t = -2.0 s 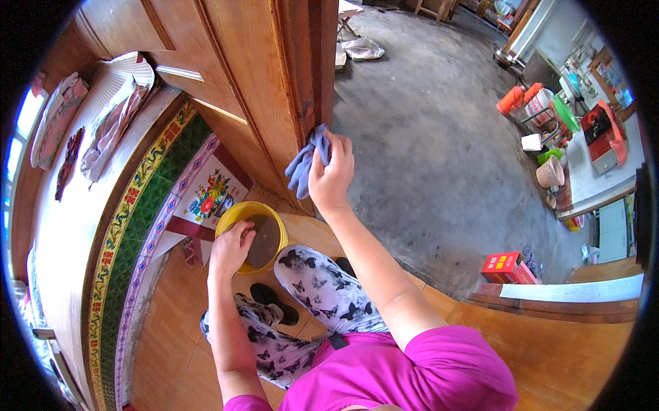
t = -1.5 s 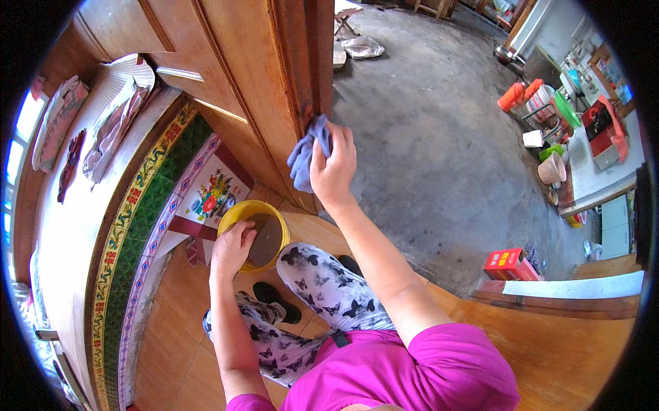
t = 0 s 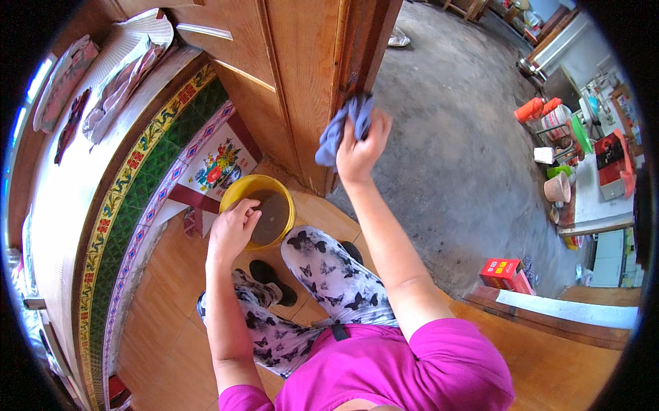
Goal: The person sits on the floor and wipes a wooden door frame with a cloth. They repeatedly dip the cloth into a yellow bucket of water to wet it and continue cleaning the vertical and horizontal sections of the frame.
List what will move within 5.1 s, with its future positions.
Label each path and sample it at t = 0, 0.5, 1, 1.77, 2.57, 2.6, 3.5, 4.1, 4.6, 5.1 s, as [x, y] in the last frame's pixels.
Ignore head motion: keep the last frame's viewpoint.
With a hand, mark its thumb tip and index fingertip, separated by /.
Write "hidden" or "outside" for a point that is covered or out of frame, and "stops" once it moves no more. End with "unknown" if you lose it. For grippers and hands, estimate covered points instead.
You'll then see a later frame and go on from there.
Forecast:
blue cleaning cloth: [343, 127] [329, 174] [326, 167] hidden hidden hidden hidden hidden outside [398, 18]
left hand: [258, 214]/[255, 205] [259, 212]/[256, 204] [258, 207]/[254, 200] [259, 202]/[254, 199] [267, 200]/[264, 196] [268, 200]/[265, 196] [266, 202]/[263, 196] stops
right hand: [347, 119]/[362, 109] [337, 169]/[346, 160] [339, 148]/[341, 143] unknown

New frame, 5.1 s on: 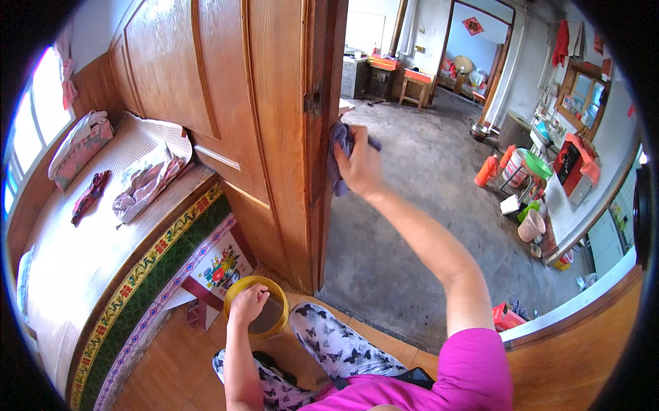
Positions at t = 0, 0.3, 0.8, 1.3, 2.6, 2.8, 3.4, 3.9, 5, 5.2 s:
blue cleaning cloth: [343, 152] [359, 24] [348, 59] [352, 31] [346, 60] [341, 24] [353, 88] [368, 24] [324, 143] [320, 220]
right hand: [336, 134]/[353, 120] outside [327, 55]/[352, 38] [330, 27]/[356, 22] [331, 44]/[352, 41] [321, 6]/outside [338, 92]/[337, 72] [345, 9]/outside [336, 132]/[334, 114] [333, 205]/[332, 192]

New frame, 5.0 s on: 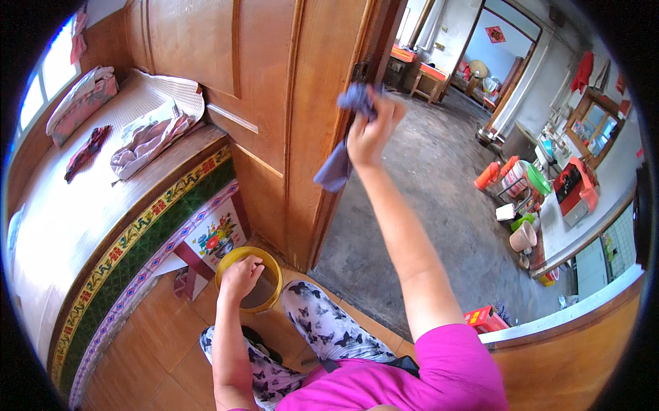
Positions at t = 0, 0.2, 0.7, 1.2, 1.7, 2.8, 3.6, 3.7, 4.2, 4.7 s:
blue cleaning cloth: [350, 118] [329, 196] [295, 197] [328, 31] [295, 238] [297, 218] [336, 193] [330, 219] [347, 141] [331, 224]
left hand: [261, 268]/[258, 262] [269, 265]/[268, 258] [301, 190]/[285, 171] [313, 29]/[290, 5] [303, 242]/[293, 228] [296, 235]/[293, 210] [222, 236]/[223, 227] [222, 235]/[223, 228] [211, 234]/[213, 231] [215, 234]/[217, 229]
right hand: [363, 109]/[366, 91] [344, 182]/[346, 169] [333, 230]/[335, 217] [332, 240]/[332, 238] [326, 250]/[325, 247] [328, 239]/[329, 228] [330, 201]/[341, 187] [325, 224]/[334, 213] [342, 150]/[356, 142] [332, 222]/[339, 217]

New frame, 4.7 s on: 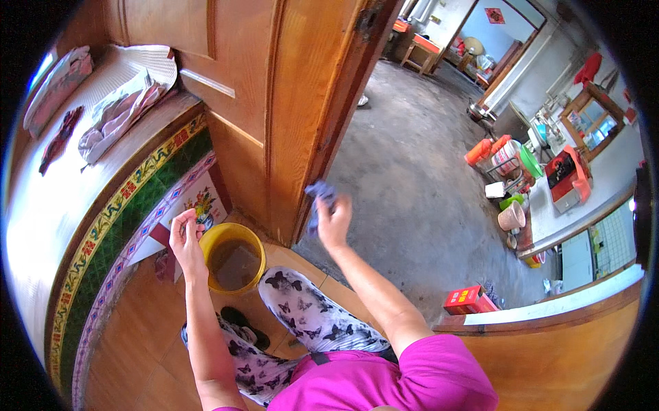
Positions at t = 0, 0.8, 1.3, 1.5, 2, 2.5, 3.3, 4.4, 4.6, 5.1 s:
blue cleaning cloth: [320, 200] [311, 220] [321, 195] [311, 220] [335, 184] [305, 239] [293, 234] stops
left hand: [191, 217]/[192, 211] [186, 223]/[187, 217] [185, 226]/[186, 220] [185, 224]/[187, 217] [185, 224]/[188, 218] [188, 224]/[192, 218] [187, 231]/[191, 225] [185, 241]/[190, 237] [191, 242]/[195, 238] [195, 234]/[201, 229]
right hand: [321, 198]/[329, 192] [314, 211]/[318, 206] [315, 198]/[326, 185] [308, 225]/[318, 213] [330, 184]/[340, 173] [307, 243]/[314, 225] [295, 248]/[291, 239] [292, 240]/[282, 232] [288, 251]/[281, 246] [307, 238]/[300, 231]

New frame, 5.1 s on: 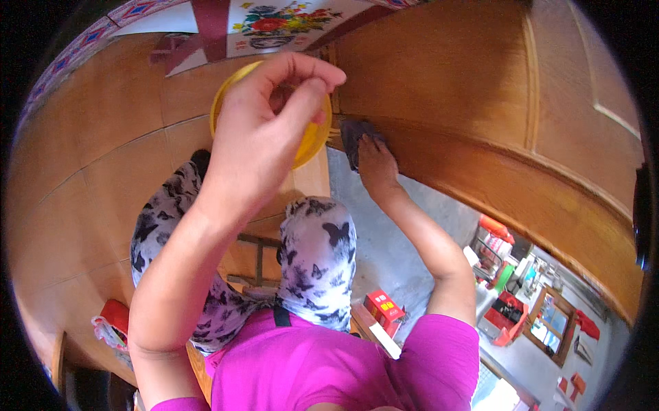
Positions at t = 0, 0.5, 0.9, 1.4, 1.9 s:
blue cleaning cloth: [359, 139] [550, 217] [373, 146] [583, 209] [590, 218]
left hand: [326, 85]/[337, 80] [360, 65]/[371, 61] [351, 64]/[362, 61] [340, 63]/[350, 58] [331, 53]/[343, 48]
right hand: [365, 163]/[364, 147] [528, 232]/[533, 202] [371, 167]/[369, 152] [557, 212]/[581, 190] [568, 211]/[579, 189]

